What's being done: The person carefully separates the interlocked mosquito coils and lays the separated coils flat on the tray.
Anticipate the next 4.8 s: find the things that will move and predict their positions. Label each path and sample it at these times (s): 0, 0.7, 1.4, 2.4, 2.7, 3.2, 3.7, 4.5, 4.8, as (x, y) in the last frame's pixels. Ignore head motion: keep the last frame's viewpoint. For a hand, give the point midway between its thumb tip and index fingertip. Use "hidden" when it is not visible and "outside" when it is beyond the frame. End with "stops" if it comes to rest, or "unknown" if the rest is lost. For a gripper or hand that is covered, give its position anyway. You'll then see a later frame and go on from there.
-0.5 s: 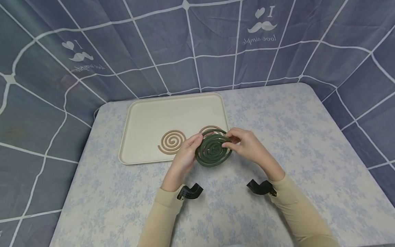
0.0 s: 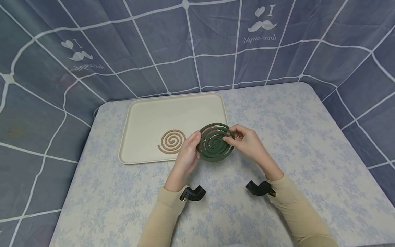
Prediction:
green mosquito coil: (214, 143) (215, 148) (216, 147) (214, 144) (214, 144) (212, 143) (211, 143) (207, 136) (204, 134)
green mosquito coil: (216, 143) (217, 150) (218, 150) (217, 147) (218, 148) (217, 147) (218, 145) (225, 129) (229, 125)
left hand: (201, 132) (207, 138) (208, 138) (208, 133) (210, 136) (207, 134) (204, 136) (197, 129) (191, 130)
right hand: (223, 138) (222, 141) (222, 140) (222, 140) (222, 142) (219, 143) (222, 141) (229, 126) (232, 123)

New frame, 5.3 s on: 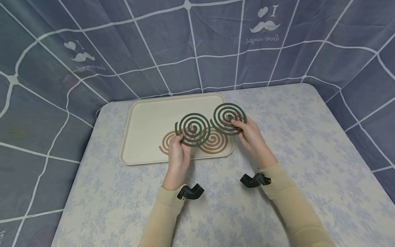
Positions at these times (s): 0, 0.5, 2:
green mosquito coil: (193, 130) (179, 115) (178, 116)
green mosquito coil: (229, 119) (221, 110) (211, 110)
left hand: (180, 131) (165, 117) (174, 121)
right hand: (231, 115) (226, 105) (216, 104)

